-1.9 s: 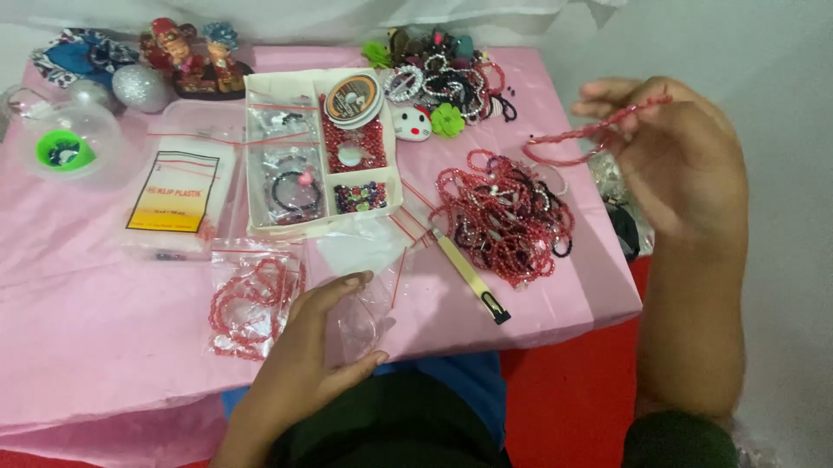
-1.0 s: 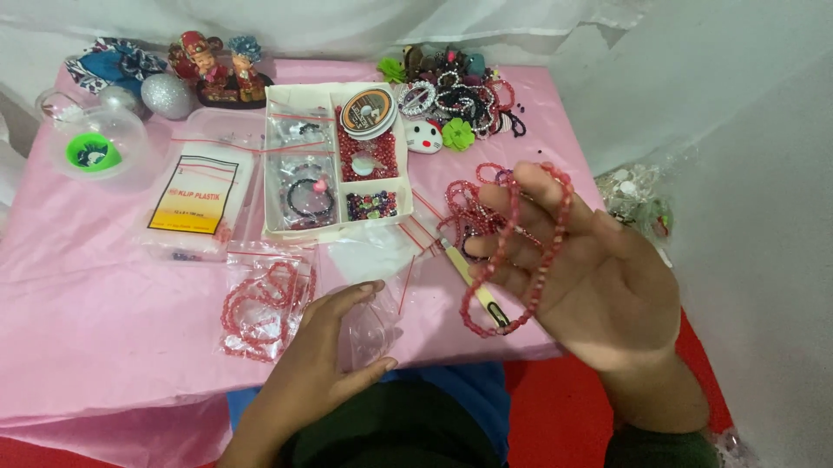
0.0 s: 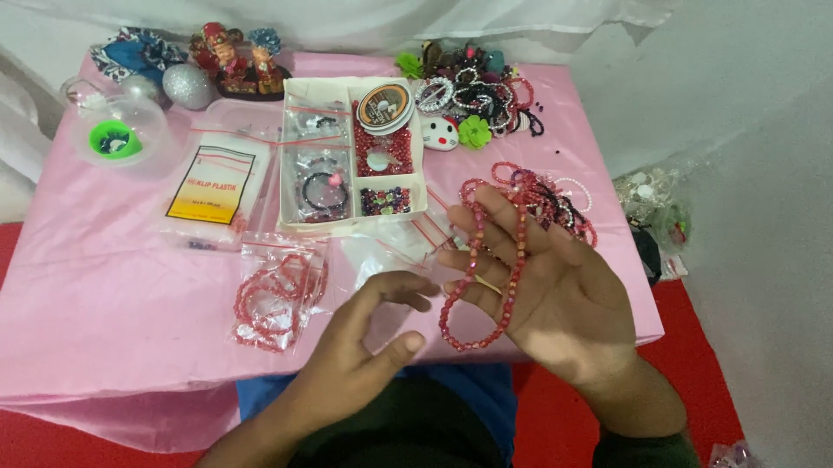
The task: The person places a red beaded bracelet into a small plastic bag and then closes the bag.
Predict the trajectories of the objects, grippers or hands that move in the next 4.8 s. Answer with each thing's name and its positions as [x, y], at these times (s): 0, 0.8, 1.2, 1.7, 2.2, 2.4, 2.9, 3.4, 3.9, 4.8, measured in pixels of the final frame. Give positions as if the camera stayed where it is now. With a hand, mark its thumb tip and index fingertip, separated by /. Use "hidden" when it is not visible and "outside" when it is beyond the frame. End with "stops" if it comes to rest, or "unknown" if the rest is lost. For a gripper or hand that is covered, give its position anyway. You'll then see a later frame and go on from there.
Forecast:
red beaded bracelet: [485, 269] [454, 295] [484, 299] [475, 274] [439, 284] [388, 300] [384, 313] [392, 320] [366, 309] [378, 310]
yellow utility knife: [484, 282] [484, 282] [484, 282] [484, 282] [484, 282] [484, 282] [484, 282] [484, 282] [466, 261] [470, 325]
left hand: [421, 334]/[427, 288] [366, 320]/[361, 310] [343, 314]/[342, 300] [438, 331]/[438, 280] [388, 316]/[392, 330] [383, 306]/[370, 327] [386, 313]/[380, 317] [417, 321]/[421, 300] [401, 314]/[405, 307] [414, 320]/[415, 310]
right hand: [550, 227]/[479, 195] [544, 284]/[512, 279] [551, 276]/[530, 282] [518, 270]/[488, 255] [486, 247]/[460, 250] [453, 277]/[439, 240] [430, 327]/[421, 315] [435, 324]/[429, 323] [461, 268]/[473, 253] [442, 334]/[438, 317]

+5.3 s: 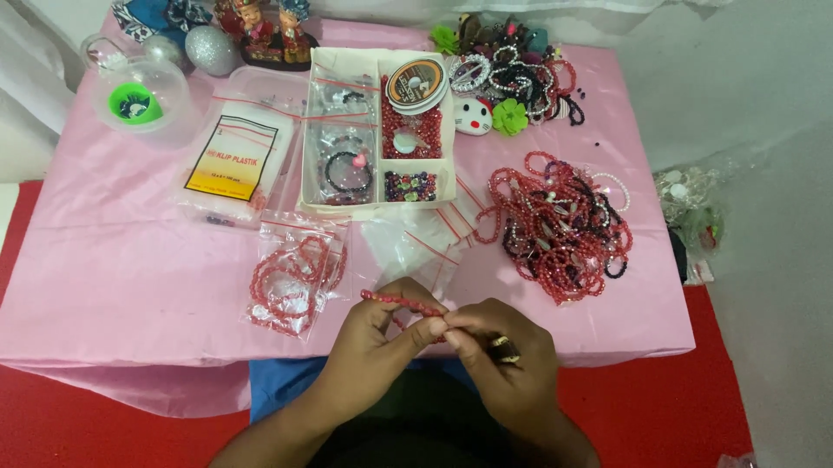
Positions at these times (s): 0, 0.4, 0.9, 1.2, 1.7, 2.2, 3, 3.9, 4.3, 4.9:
yellow utility knife: [502, 348] [498, 338] [502, 343] [491, 332] [493, 317] [491, 323] [489, 323] [494, 328] stops
left hand: [441, 319]/[446, 315] [438, 319]/[436, 332] [440, 323]/[438, 329] [436, 321]/[442, 321] [440, 324]/[445, 318] [442, 324]/[447, 319] [454, 332]/[460, 330] [443, 325]/[449, 317] [443, 323]/[446, 314] [441, 325]/[444, 328]
right hand: [452, 331]/[444, 319] [463, 321]/[451, 317] [450, 332]/[446, 322] [453, 324]/[446, 327] [462, 316]/[453, 315] [467, 324]/[464, 314] [462, 324]/[448, 317] [460, 321]/[449, 309] [465, 319]/[455, 310] [465, 324]/[456, 317]

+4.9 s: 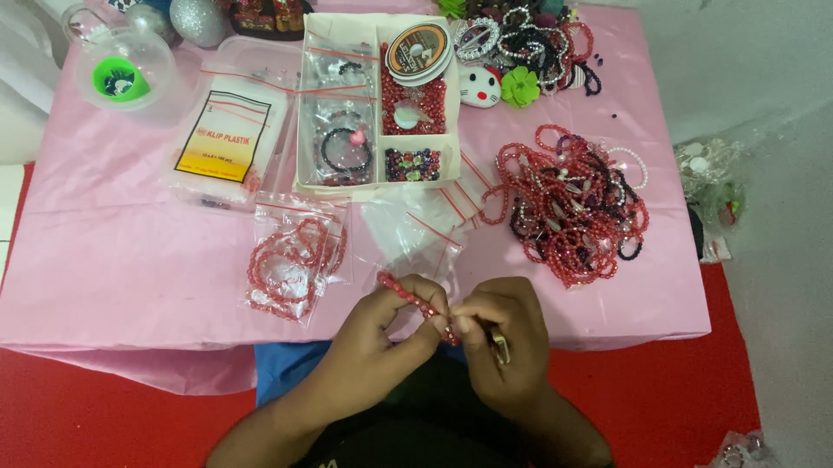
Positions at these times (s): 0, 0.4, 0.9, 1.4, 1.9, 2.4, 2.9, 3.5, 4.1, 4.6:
yellow utility knife: [498, 343] [487, 340] [478, 342] [477, 340] [476, 339] [477, 338] [481, 338] [488, 327] [491, 325] [507, 317]
left hand: [442, 318]/[446, 321] [439, 318]/[444, 316] [443, 321]/[445, 323] [440, 320]/[443, 318] [442, 318]/[445, 321] [442, 319]/[445, 320] [446, 318]/[448, 319] [441, 319]/[454, 306] [438, 313]/[446, 302] [443, 312]/[457, 307]
right hand: [468, 317]/[459, 309] [478, 342]/[477, 326] [470, 347]/[474, 334] [470, 343]/[473, 330] [470, 342]/[476, 334] [471, 343]/[475, 331] [472, 340]/[477, 332] [479, 336]/[481, 321] [483, 335]/[484, 322] [455, 307]/[433, 277]

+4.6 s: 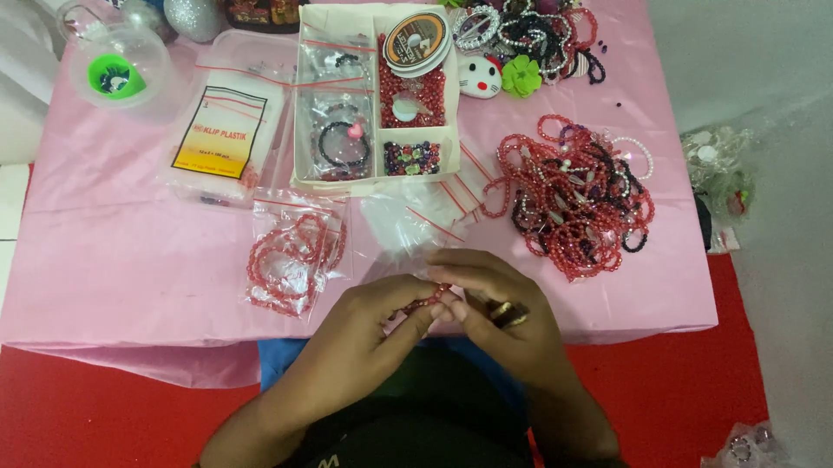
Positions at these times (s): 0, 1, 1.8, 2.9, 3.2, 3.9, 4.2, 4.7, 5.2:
yellow utility knife: [505, 313] [520, 325] [517, 327] [480, 339] [479, 336] [480, 334] [481, 333] [481, 332] [504, 261]
left hand: [441, 308]/[455, 303] [442, 310]/[449, 298] [439, 315]/[445, 311] [437, 316]/[441, 321] [436, 317]/[440, 320] [437, 316]/[441, 319] [438, 317]/[444, 320] [437, 317]/[443, 318] [418, 302]/[440, 302]
right hand: [452, 303]/[430, 274] [467, 308]/[458, 303] [489, 310]/[468, 298] [480, 348]/[488, 337] [480, 345]/[484, 331] [479, 342]/[481, 331] [479, 344]/[484, 330] [477, 343]/[482, 329] [508, 269]/[507, 263]

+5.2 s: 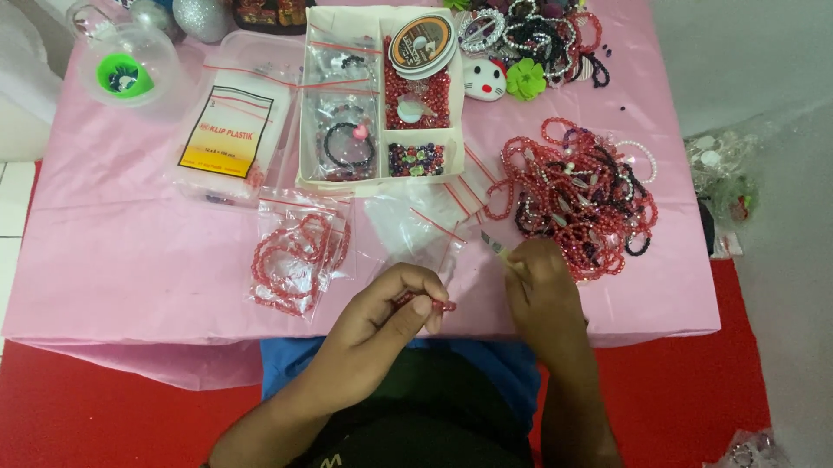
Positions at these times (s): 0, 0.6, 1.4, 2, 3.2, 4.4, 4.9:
red beaded bracelet: [424, 304] [437, 345] [561, 315] [541, 291] [447, 294] [442, 264] [441, 280]
yellow utility knife: [510, 261] [531, 261] stops
small clear zip bag: [422, 243] [422, 243] [427, 255] [432, 264] [422, 304] [436, 305] [434, 316]
left hand: [426, 300]/[447, 301] [441, 324]/[447, 309] [430, 240]/[399, 212] [419, 276]/[416, 281] [440, 309]/[427, 303] [435, 287]/[446, 286] [432, 281]/[450, 264]
right hand: [513, 270]/[513, 264] [446, 364]/[454, 365] [594, 294]/[559, 264] [542, 281]/[528, 278] [479, 299]/[446, 278] [468, 241]/[455, 242] [440, 250]/[439, 252]

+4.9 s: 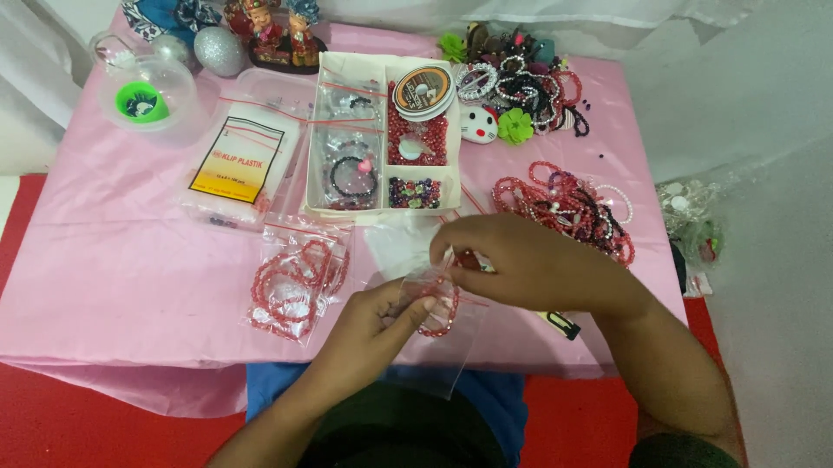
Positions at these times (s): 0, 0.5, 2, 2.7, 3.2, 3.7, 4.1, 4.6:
red beaded bracelet: [440, 302] [427, 288] [424, 307] [422, 311] [434, 283] [418, 294] [422, 304] [423, 306]
small clear zip bag: [433, 335] [414, 326] [422, 318] [422, 314] [425, 299] stops
left hand: [431, 302]/[447, 288] [403, 288]/[421, 288] [420, 289]/[434, 282] [416, 285]/[429, 285] [427, 305]/[431, 270] [408, 289]/[400, 282] [420, 288]/[409, 286] [420, 294]/[415, 292]
right hand: [441, 274]/[439, 275] [467, 280]/[443, 265] [437, 260]/[416, 251] [442, 281]/[426, 269] [462, 296]/[458, 290] [451, 296]/[443, 281] [426, 318]/[423, 307] [444, 327]/[428, 298]

